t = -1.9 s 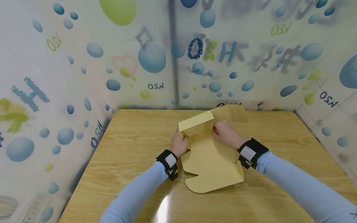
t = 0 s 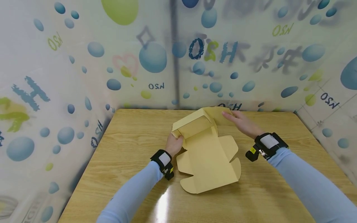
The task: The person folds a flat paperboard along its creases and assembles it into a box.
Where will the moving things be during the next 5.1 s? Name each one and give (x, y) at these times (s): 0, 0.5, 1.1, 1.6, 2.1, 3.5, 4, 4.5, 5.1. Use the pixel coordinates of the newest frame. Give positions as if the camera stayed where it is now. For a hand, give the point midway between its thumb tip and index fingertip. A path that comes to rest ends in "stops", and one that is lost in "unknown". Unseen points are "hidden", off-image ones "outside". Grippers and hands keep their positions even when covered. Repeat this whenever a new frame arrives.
tan paperboard box: (204, 147) (206, 147) (207, 148) (206, 150) (206, 151) (207, 155) stops
left hand: (187, 134) (188, 133) (188, 133) (189, 134) (189, 134) (191, 136) (193, 135) stops
right hand: (230, 111) (226, 122) (214, 123) (215, 124) (216, 124) (216, 127) (219, 126) (222, 125) (222, 124)

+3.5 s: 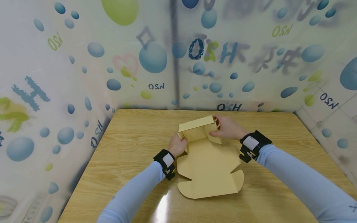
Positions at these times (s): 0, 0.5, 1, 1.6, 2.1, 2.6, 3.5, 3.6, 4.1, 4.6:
right hand: (216, 128) (219, 126) (222, 125) (221, 125) (222, 126) (223, 128) (220, 125) (220, 126) (220, 131) (221, 130)

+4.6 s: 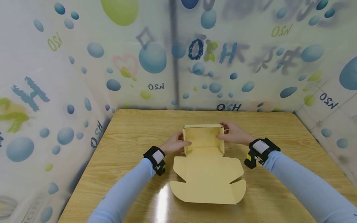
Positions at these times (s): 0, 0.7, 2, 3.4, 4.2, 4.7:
tan paperboard box: (205, 160) (201, 163) (196, 160) (193, 131) (190, 129) (186, 140)
left hand: (194, 139) (191, 137) (183, 134) (180, 131) (177, 116) (181, 114)
right hand: (221, 130) (214, 129) (217, 131) (225, 126) (223, 129) (220, 132)

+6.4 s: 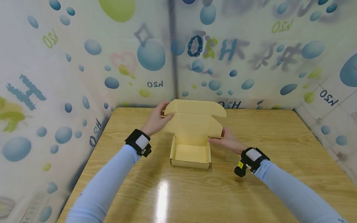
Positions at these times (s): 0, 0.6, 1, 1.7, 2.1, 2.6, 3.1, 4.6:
left hand: (177, 109) (180, 112) (178, 116) (175, 139) (180, 140) (181, 143) (179, 138) (178, 124)
right hand: (213, 135) (215, 123) (215, 125) (214, 129) (211, 137) (212, 135) (212, 136) (217, 124)

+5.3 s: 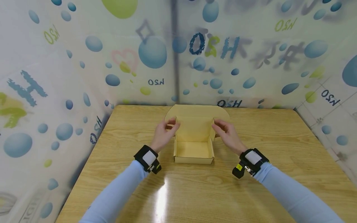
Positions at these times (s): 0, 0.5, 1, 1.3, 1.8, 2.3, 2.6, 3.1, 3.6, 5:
tan paperboard box: (194, 135) (196, 134) (197, 132) (196, 133) (196, 135) (196, 138) (196, 139) (196, 138) (196, 140) (195, 144)
left hand: (183, 122) (189, 126) (188, 120) (186, 119) (185, 122) (186, 125) (187, 129) (186, 135) (187, 138) (180, 140)
right hand: (216, 124) (215, 126) (216, 123) (218, 122) (219, 126) (217, 128) (216, 131) (216, 136) (215, 141) (217, 148)

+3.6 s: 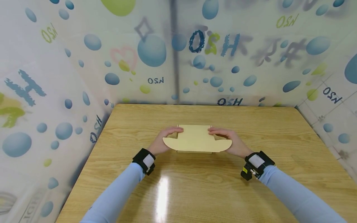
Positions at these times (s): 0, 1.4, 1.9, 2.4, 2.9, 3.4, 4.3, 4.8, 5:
left hand: (187, 137) (180, 139) (175, 125) (181, 136) (184, 139) (187, 143) (188, 145) stops
right hand: (215, 140) (217, 147) (226, 128) (216, 130) (209, 135) (209, 137) (210, 141) stops

